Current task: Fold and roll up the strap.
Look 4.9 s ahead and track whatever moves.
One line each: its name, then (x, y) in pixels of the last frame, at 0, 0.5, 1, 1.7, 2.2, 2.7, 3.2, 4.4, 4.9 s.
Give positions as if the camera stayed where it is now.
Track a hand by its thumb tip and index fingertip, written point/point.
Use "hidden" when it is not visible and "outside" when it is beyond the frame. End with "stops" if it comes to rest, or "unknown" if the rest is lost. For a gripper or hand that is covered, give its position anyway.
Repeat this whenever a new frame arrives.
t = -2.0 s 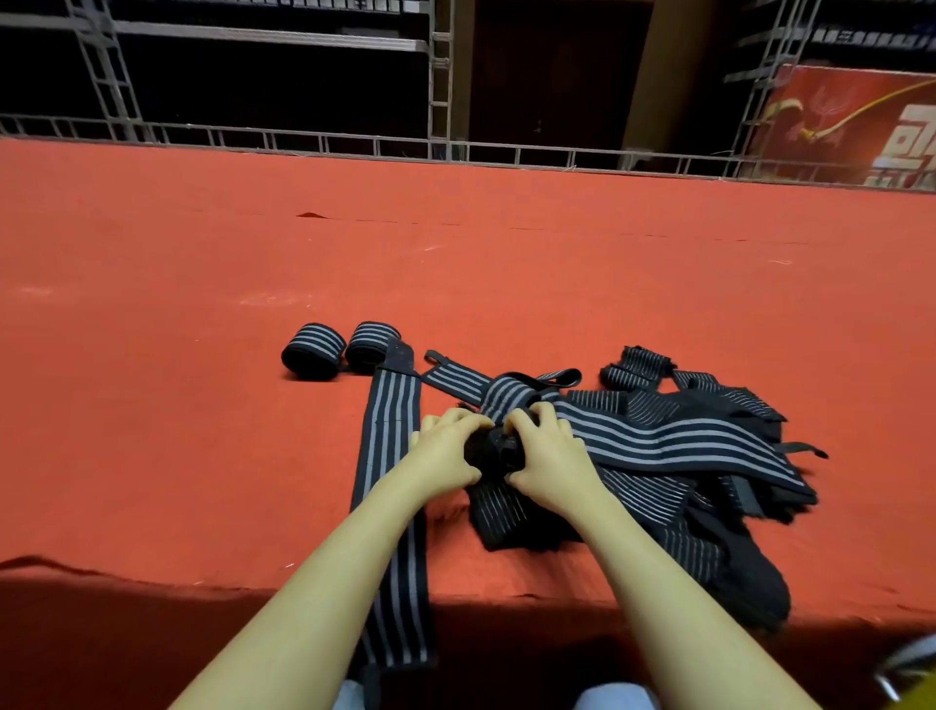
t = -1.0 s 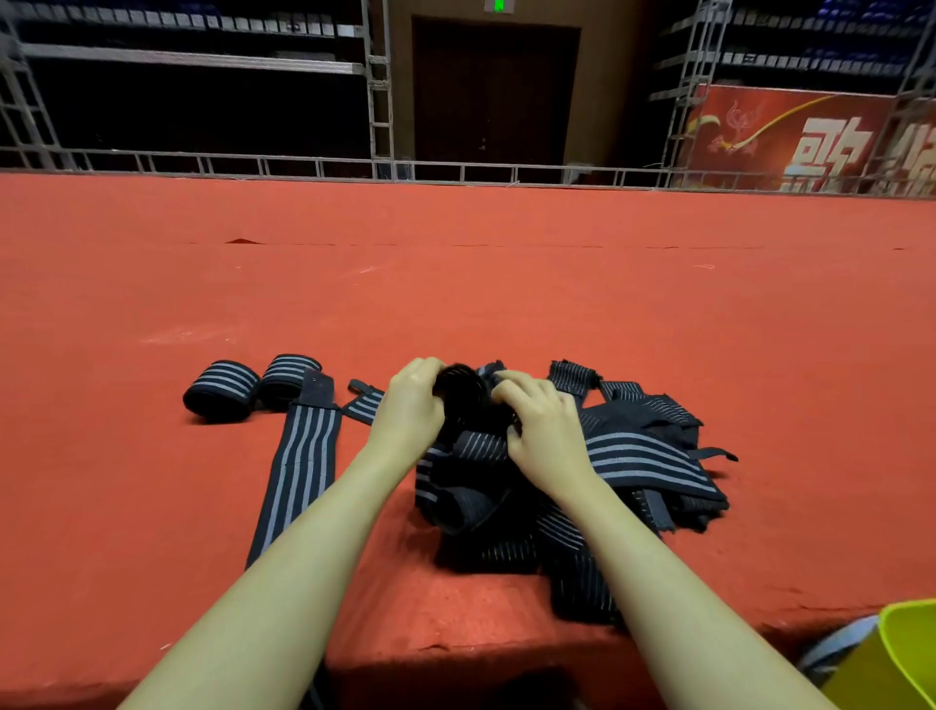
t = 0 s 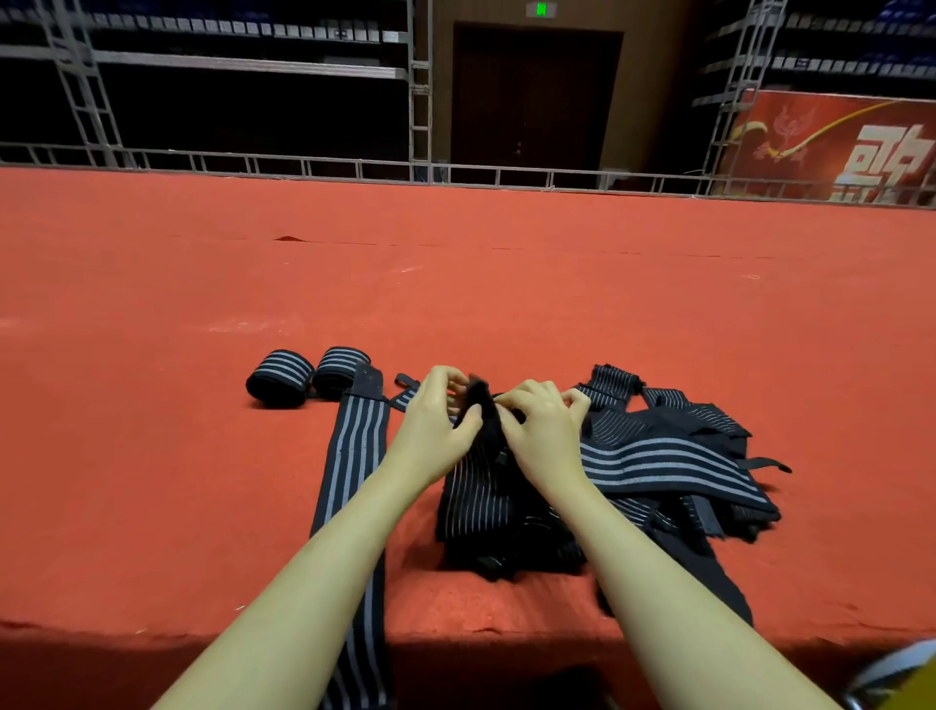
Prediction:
black strap with wide grey stripes: (490, 410) (461, 406) (467, 409) (505, 391) (511, 384) (513, 378) (528, 356) (531, 265) (475, 295)
bunch of black pinstriped wraps: (578, 498) (598, 510) (587, 502) (580, 508) (572, 510) (558, 519) (559, 510) (592, 514) (592, 514)
left hand: (476, 405)/(470, 384) (464, 427)/(482, 430) (427, 421)/(451, 388) (510, 389)/(494, 380) (486, 352)/(501, 343) (429, 355)/(457, 338) (441, 300)/(451, 292) (550, 179)/(539, 171) (491, 98)/(495, 93)
right hand: (494, 401)/(489, 411) (483, 426)/(481, 433) (509, 396)/(509, 400) (527, 349)/(522, 358) (538, 329)/(527, 352) (615, 313)/(609, 318) (624, 264)/(621, 266) (642, 131)/(631, 134) (511, 254)/(522, 258)

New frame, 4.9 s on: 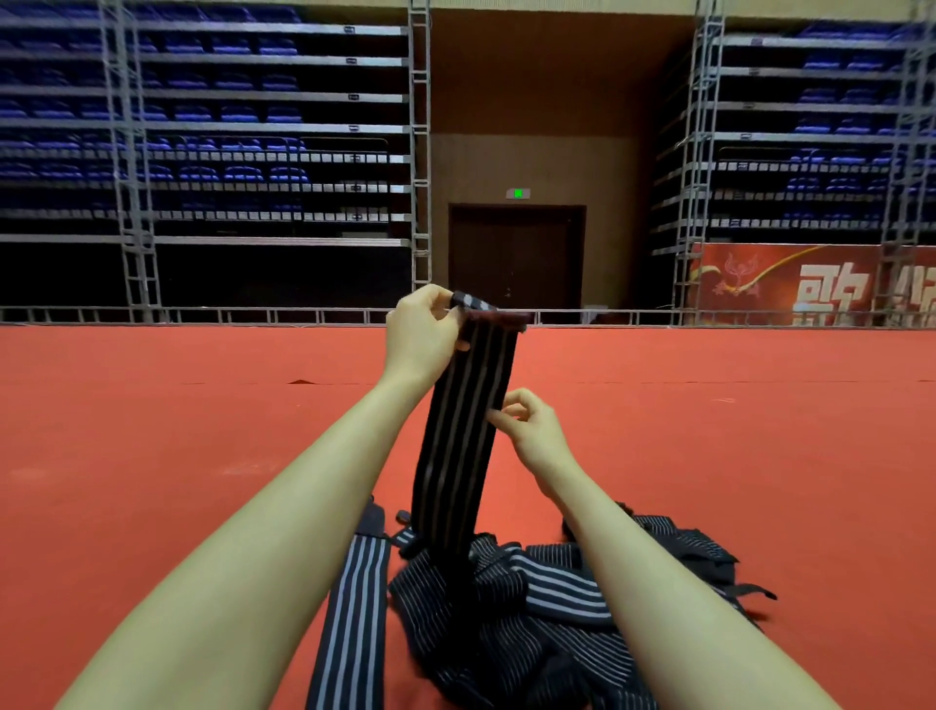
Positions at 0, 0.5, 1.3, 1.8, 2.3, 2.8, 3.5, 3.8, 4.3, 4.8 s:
black strap with wide grey stripes: (456, 447) (464, 486) (394, 652) (410, 648) (411, 639) (402, 648) (408, 645) (413, 651) (416, 651) (413, 617)
bunch of black pinstriped wraps: (556, 622) (556, 622) (556, 622) (556, 622) (556, 622) (569, 623) (570, 619) (573, 620) (578, 628) (591, 635)
left hand: (464, 312)/(465, 310) (446, 316)/(453, 293) (373, 453)/(379, 442) (375, 493)/(385, 483) (354, 490)/(358, 481) (336, 504)/(336, 511) (380, 481)/(384, 480) (390, 500)/(387, 481) (383, 524)/(387, 512) (426, 562)/(435, 556)
right hand: (487, 409)/(495, 411) (479, 369)/(493, 372) (408, 518)/(416, 525) (416, 519)/(420, 529) (417, 543)/(420, 550) (406, 623)/(412, 567) (419, 562)/(426, 565) (423, 561)/(429, 558) (427, 558)/(420, 553) (472, 576)/(460, 566)

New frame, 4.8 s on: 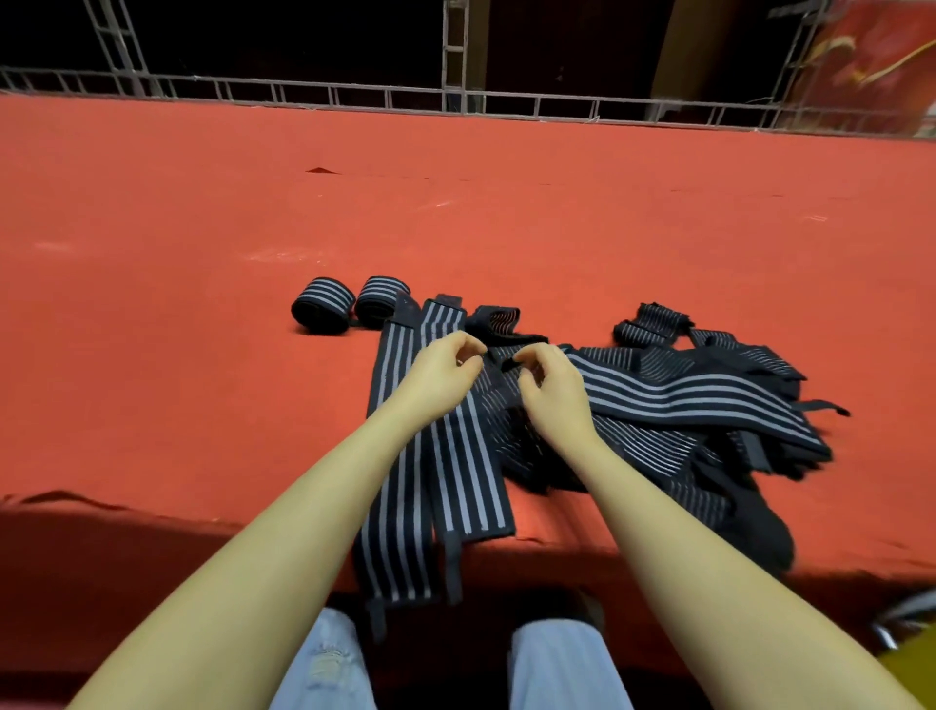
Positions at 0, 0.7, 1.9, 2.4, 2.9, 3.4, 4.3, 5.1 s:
black strap with wide grey stripes: (680, 397) (712, 395) (714, 393) (704, 397) (676, 374) (641, 273) (545, 309) (610, 398)
bunch of black pinstriped wraps: (651, 432) (655, 425) (650, 422) (643, 421) (644, 422) (663, 419) (661, 424) (694, 424)
left hand: (478, 351)/(486, 347) (567, 394)/(562, 356) (572, 372)/(576, 331) (554, 347)/(562, 341) (556, 356)/(562, 357) (624, 315)/(624, 235) (517, 293)/(530, 276) (591, 430)/(584, 379)
right hand: (525, 370)/(511, 359) (632, 360)/(624, 355) (618, 363)/(625, 317) (598, 376)/(607, 341) (643, 350)/(659, 324) (649, 286)/(668, 252) (610, 359)/(591, 344) (615, 409)/(644, 421)

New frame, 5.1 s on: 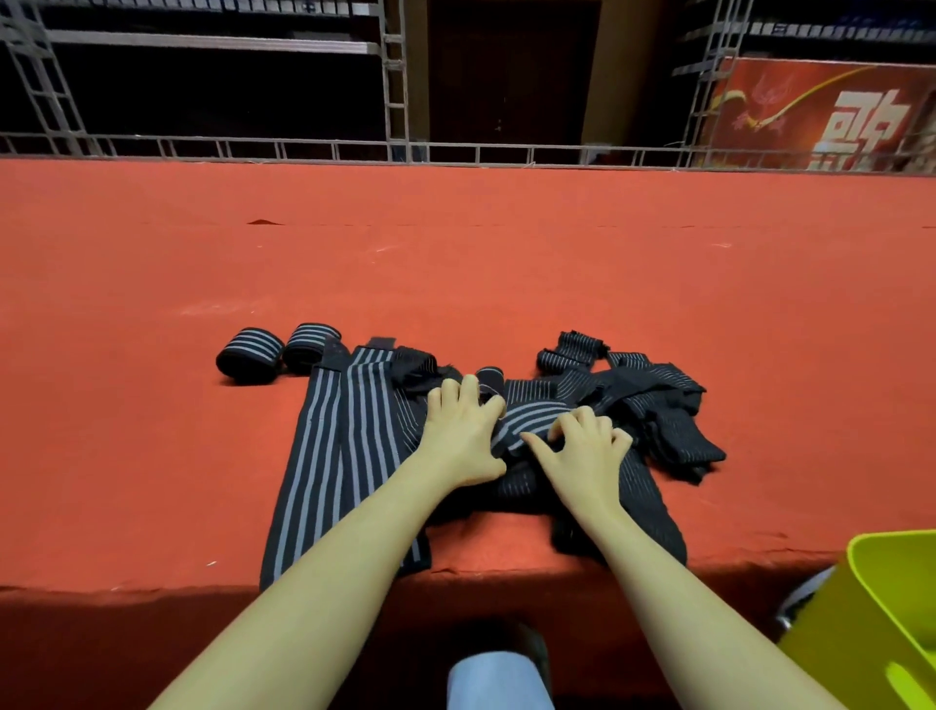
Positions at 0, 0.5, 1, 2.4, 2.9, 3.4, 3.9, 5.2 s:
black strap with wide grey stripes: (526, 423) (530, 409) (530, 410) (413, 390) (423, 482) (416, 485) (427, 471) (394, 439)
left hand: (503, 456)/(494, 407) (523, 451)/(515, 415) (517, 427)/(506, 427) (428, 398)/(413, 403) (427, 401)/(416, 337) (405, 412)/(373, 296) (364, 383)/(341, 311) (374, 284)/(369, 283)
right hand: (527, 434)/(554, 442) (541, 442)/(537, 415) (537, 446)/(538, 432) (484, 400)/(477, 391) (433, 400)/(433, 359) (371, 374)/(364, 352) (390, 343)/(407, 347) (412, 312)/(403, 313)

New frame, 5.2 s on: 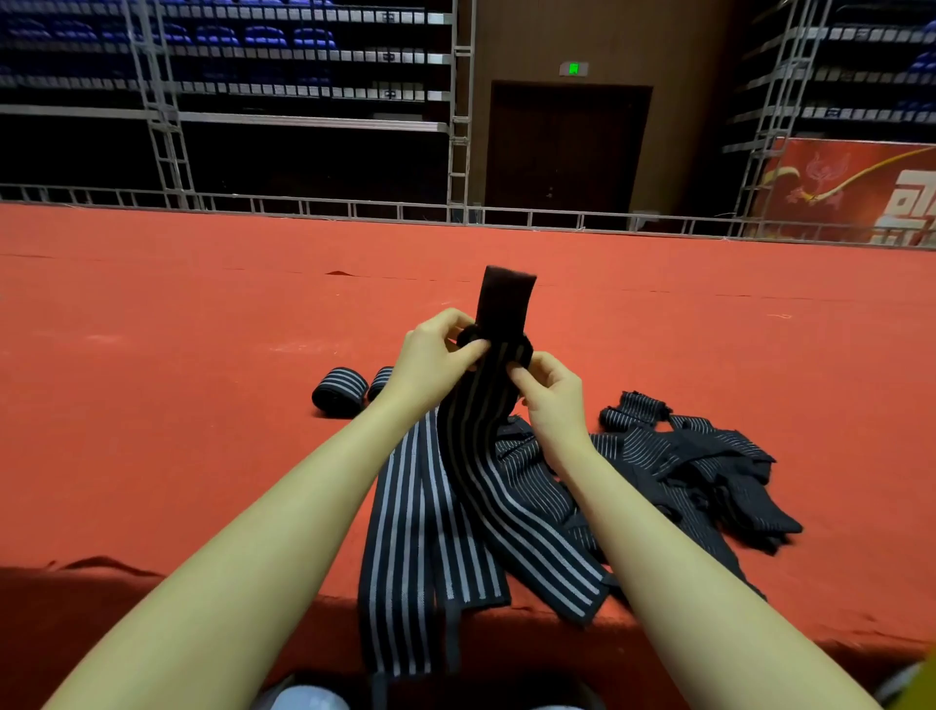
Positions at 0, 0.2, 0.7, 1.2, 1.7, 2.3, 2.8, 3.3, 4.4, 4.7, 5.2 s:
black strap with wide grey stripes: (490, 476) (488, 468) (495, 448) (503, 485) (494, 491) (478, 509) (469, 512) (459, 516) (462, 523) (454, 523) (446, 526)
left hand: (485, 340)/(479, 338) (485, 318)/(476, 321) (487, 301)/(486, 294) (471, 352)/(476, 344) (457, 372)/(469, 353) (451, 380)/(455, 363) (453, 379)/(448, 387) (445, 372)/(447, 382) (440, 401)/(444, 387) (440, 399)/(444, 371) (426, 408)/(431, 370)
right hand: (511, 365)/(504, 365) (515, 348)/(514, 344) (515, 421)/(506, 413) (513, 373)/(519, 379) (507, 455)/(507, 463) (486, 467)/(486, 467) (466, 394)/(476, 393) (462, 402)/(472, 383) (472, 445)/(479, 448) (469, 439)/(455, 407) (442, 510)/(453, 490)

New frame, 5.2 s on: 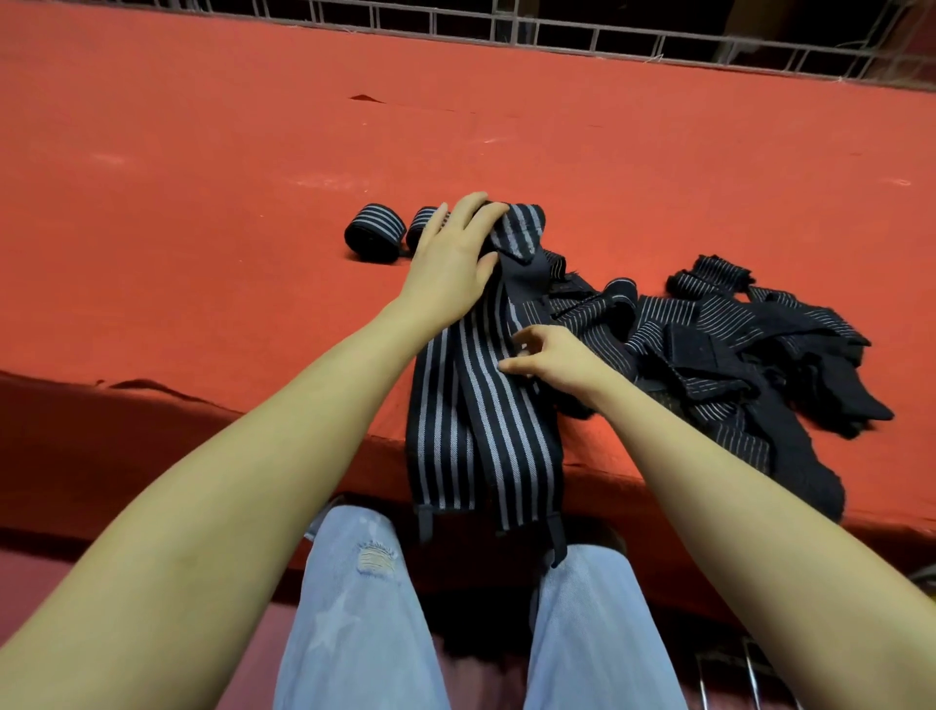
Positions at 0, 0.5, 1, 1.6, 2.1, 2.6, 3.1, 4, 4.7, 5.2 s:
black strap with wide grey stripes: (500, 381) (438, 368) (426, 364) (442, 359) (442, 361) (441, 346) (442, 331) (433, 332) stops
black strap with wide grey stripes: (437, 395) (437, 395) (437, 395) (437, 395) (437, 395) (437, 395) (437, 395) (470, 334) stops
left hand: (487, 248)/(496, 200) (426, 198)/(422, 205) (397, 218)/(399, 229) (425, 237)/(429, 240) (453, 247)/(449, 253) (446, 234)/(443, 234) (433, 227)/(431, 226) (424, 231)/(421, 231) (432, 224)/(432, 222) (434, 233)/(431, 218)
right hand: (496, 364)/(507, 345) (453, 327)/(465, 328) (481, 250)/(469, 251) (481, 265)/(476, 252) (473, 270)/(472, 256) (472, 253)/(468, 241) (488, 256)/(480, 259) (472, 226)/(469, 244) (461, 224)/(447, 227) (456, 237)/(447, 214)

